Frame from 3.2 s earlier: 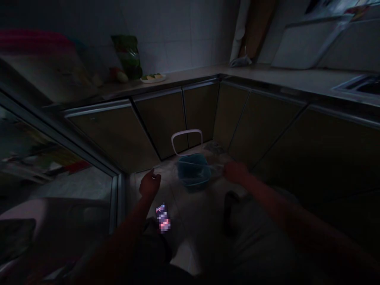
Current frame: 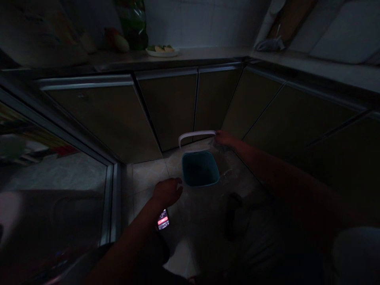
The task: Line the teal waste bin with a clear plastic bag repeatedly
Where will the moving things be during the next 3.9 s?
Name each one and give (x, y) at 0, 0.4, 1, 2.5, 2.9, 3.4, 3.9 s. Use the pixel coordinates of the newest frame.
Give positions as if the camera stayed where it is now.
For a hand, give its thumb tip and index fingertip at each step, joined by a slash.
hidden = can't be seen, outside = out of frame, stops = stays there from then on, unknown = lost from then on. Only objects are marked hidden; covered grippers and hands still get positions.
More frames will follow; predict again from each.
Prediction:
white hinged rim of the teal bin: (198, 139) (200, 168) (200, 168) (200, 168) (200, 169) (200, 167) (197, 149)
left hand: (180, 187)/(181, 183) (176, 184)/(176, 182) (183, 182)/(180, 186) (177, 126)/(179, 144) (178, 181)/(178, 183) (174, 184)/(173, 181) (171, 185)/(167, 181)
right hand: (215, 139)/(212, 137) (227, 184)/(218, 177) (221, 180)/(227, 185) (218, 133)/(222, 148) (210, 185)/(211, 186) (210, 186)/(210, 187) (208, 145)/(206, 147)

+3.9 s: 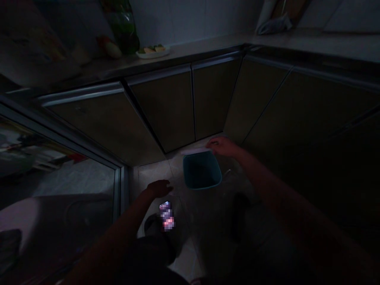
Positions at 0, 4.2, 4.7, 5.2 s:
clear plastic bag: (202, 173) (200, 160) (209, 163) (209, 175)
white hinged rim of the teal bin: (197, 150) (197, 140) stops
left hand: (173, 187)/(169, 183) (156, 175)/(153, 127) (172, 188)/(171, 145) (181, 192)/(180, 155)
right hand: (207, 146)/(205, 148) (259, 141)/(255, 118) (258, 177)/(252, 151) (247, 172)/(246, 158)

